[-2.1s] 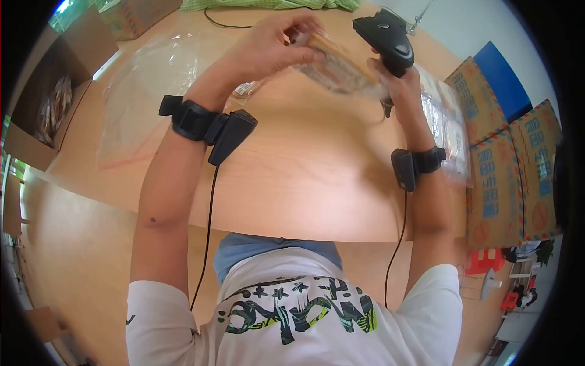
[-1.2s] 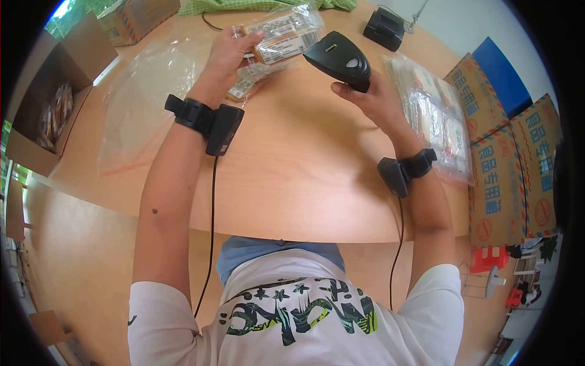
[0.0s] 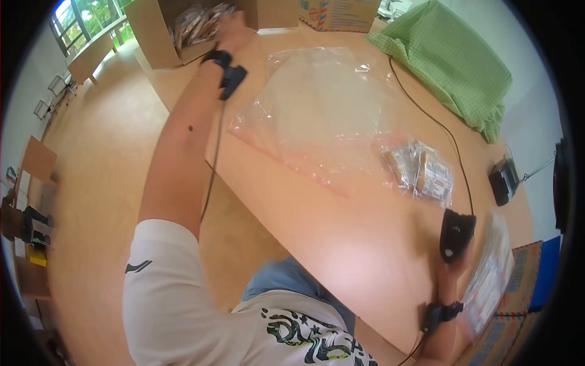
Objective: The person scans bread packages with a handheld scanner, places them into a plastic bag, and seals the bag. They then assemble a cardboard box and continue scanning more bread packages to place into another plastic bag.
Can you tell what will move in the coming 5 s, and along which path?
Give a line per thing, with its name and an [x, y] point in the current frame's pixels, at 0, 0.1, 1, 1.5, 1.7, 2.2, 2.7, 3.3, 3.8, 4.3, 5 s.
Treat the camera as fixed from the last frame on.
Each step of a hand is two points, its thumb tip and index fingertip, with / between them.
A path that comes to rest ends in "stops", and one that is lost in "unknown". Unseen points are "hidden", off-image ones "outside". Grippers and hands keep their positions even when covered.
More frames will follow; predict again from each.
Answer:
black handheld barcode scanner: [456, 236] [455, 237] [447, 233] [447, 230] [447, 230] [446, 230] [445, 230] [445, 226] [458, 221] [502, 230] [475, 225]
wrapped white toast slice: hidden hidden [212, 100] [212, 100] [212, 100] [212, 100] [212, 100] [212, 100] [254, 194] [472, 188] [470, 174]
open brown cardboard box: [206, 23] [206, 23] [206, 23] [213, 11] [212, 6] [228, 6] [264, 7] stops
bunch of wrapped bread packages: [197, 26] [206, 23] [215, 23] [212, 26] [213, 29] [235, 38] [240, 37] [260, 46] [257, 54] stops
left hand: [250, 29]/[245, 13] [218, 33]/[214, 17] [231, 45]/[230, 31] [169, 31]/[158, 32] [170, 39]/[156, 34] [180, 30]/[161, 19] [205, 33]/[199, 23] [244, 58]/[235, 32] [237, 206]/[250, 168] [457, 182]/[453, 171] [450, 186]/[453, 168]
right hand: [446, 240]/[460, 227] [445, 239]/[461, 225] [440, 236]/[451, 222] [439, 235]/[452, 220] [439, 236]/[452, 222] [439, 237]/[452, 223] [439, 238]/[452, 223] [442, 236]/[452, 225] [452, 235]/[462, 227] [488, 240]/[497, 233] [461, 244]/[479, 220]

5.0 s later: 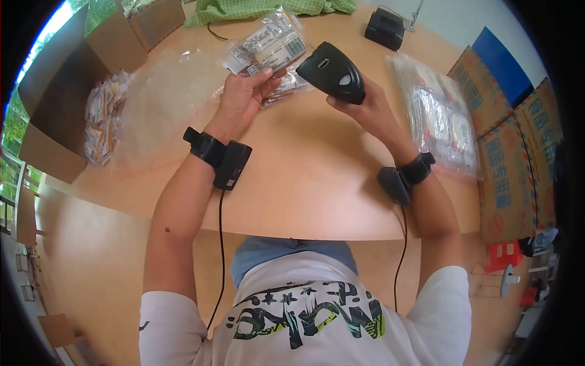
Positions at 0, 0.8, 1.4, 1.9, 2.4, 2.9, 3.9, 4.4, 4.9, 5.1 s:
black handheld barcode scanner: [335, 74] [333, 73] [327, 38] [312, 35] [317, 42] stops
wrapped white toast slice: [269, 45] [271, 48] [275, 76] [295, 102] [303, 120] [331, 167] stops
clear zip bag with red strip: [169, 105] [169, 105] [169, 105] [168, 111] [177, 129] [208, 162] [208, 149] [207, 150] [147, 200] [131, 147]
left hand: [271, 71]/[269, 56] [275, 73]/[271, 57] [254, 77]/[230, 67] [181, 146]/[177, 116] [188, 191]/[182, 172] [250, 249]/[242, 221] [264, 219]/[258, 197] [231, 179]/[226, 166] [189, 201]/[198, 180] [256, 250]/[264, 219]
right hand: [331, 100]/[334, 68] [326, 98]/[329, 74] [339, 54]/[336, 32] [318, 46]/[322, 32] [328, 138]/[313, 98] [359, 175]/[364, 128] [262, 176]/[249, 168] [261, 194]/[246, 181] [219, 93]/[195, 88] [214, 117]/[205, 117]

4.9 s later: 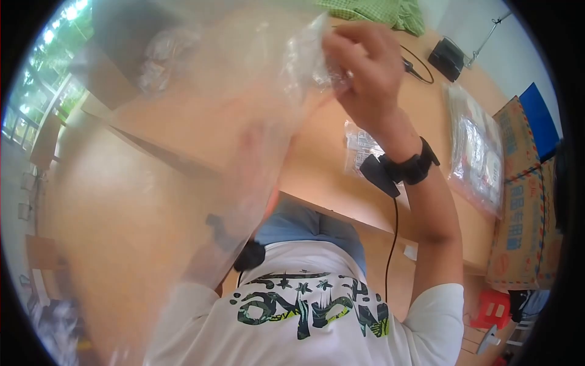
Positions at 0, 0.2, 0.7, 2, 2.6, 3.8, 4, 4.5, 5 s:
wrapped white toast slice: [364, 150] [364, 150] [364, 150] [413, 168] [356, 144] [408, 142] [397, 171] [370, 177] [377, 174]
clear zip bag with red strip: [201, 137] [198, 86] [283, 77] [297, 90] [302, 102] [289, 108] [294, 111] [300, 113] [298, 92]
left hand: [258, 141]/[270, 126] [313, 200]/[324, 177] [280, 122]/[286, 97] [307, 135]/[312, 117] [336, 146]/[338, 137] [332, 139]/[334, 135] [337, 140]/[337, 135] [338, 144]/[339, 139] [330, 117]/[333, 108]
right hand: [330, 55]/[319, 41] [304, 78]/[297, 74] [322, 126]/[315, 115] [436, 164]/[433, 149] [388, 150]/[377, 131] [433, 173]/[430, 159] [408, 202]/[404, 199] [390, 200]/[402, 165] [396, 181]/[405, 168]

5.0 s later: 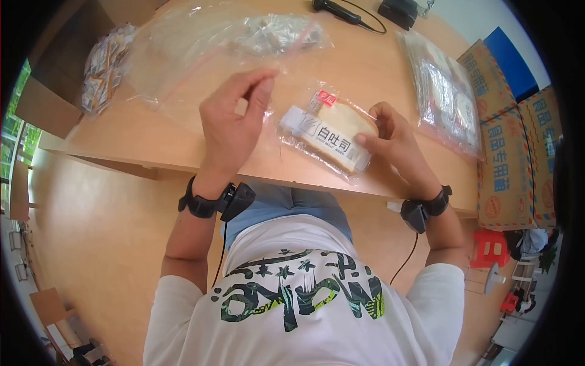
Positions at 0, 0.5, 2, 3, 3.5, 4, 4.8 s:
wrapped white toast slice: [333, 134] [353, 79] [321, 130] [284, 140] [331, 171] [321, 145] [260, 45]
clear zip bag with red strip: [224, 64] [167, 85] [219, 105] [181, 93] [209, 26] [257, 73] [278, 87]
left hand: [262, 81]/[264, 70] [187, 137]/[198, 122] [181, 158]/[155, 133] [121, 157]/[119, 151] [257, 87]/[259, 82] [287, 108]/[288, 103] [345, 134]/[356, 120]
right hand: [358, 137]/[366, 121] [381, 90]/[375, 79] [360, 121]/[354, 106] [314, 131]/[307, 116] [361, 153]/[348, 136] [356, 145]/[348, 128] [287, 43]/[262, 39]

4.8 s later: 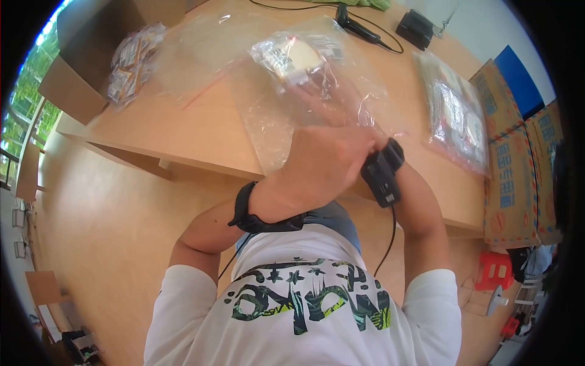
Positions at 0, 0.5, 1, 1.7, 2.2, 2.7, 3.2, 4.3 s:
wrapped white toast slice: [318, 48] [318, 48] [318, 48] [318, 48] [342, 55] [323, 133] [232, 96] [160, 116]
wrapped white toast slice: [292, 58] [221, 51] [236, 60] [217, 71] stops
clear zip bag with red strip: [311, 96] [236, 74] [227, 88] [245, 86] [242, 87] [238, 89] [224, 93] [201, 117]
left hand: [366, 141]/[376, 129] [241, 145]/[243, 120] [265, 148]/[268, 129] [263, 138]/[264, 129] [263, 137]/[264, 130] [262, 140]/[262, 129] [275, 144]/[276, 123] [276, 147]/[276, 128]
right hand: [319, 58]/[296, 53] [256, 36]/[239, 38] [242, 68]/[243, 59] [337, 43]/[347, 46] [358, 56]/[358, 55] [358, 121]/[344, 122] [271, 103]/[262, 97] [206, 120]/[179, 107]

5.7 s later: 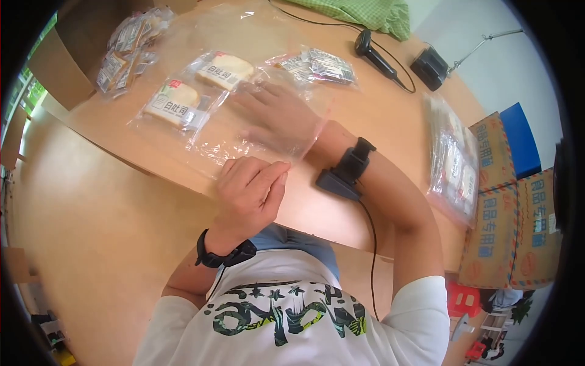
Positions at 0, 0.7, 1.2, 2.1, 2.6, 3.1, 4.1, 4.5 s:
wrapped white toast slice: [327, 68] [327, 68] [323, 64] [356, 185] [279, 108] [259, 103] [253, 106] [253, 106]
wrapped white toast slice: [294, 68] [294, 68] [294, 68] [294, 68] [294, 68] [294, 68] [299, 73] [315, 84]
clear zip bag with red strip: [238, 114] [237, 116] [245, 115] [237, 120] [229, 117] [231, 118] [231, 118] [224, 122]
right hand: [245, 132]/[237, 98] [363, 144]/[341, 136] [342, 82]/[345, 66] [379, 157]/[363, 154] [324, 101]/[310, 100] [302, 96]/[298, 86] [315, 79]/[330, 80] [338, 89]/[337, 84]

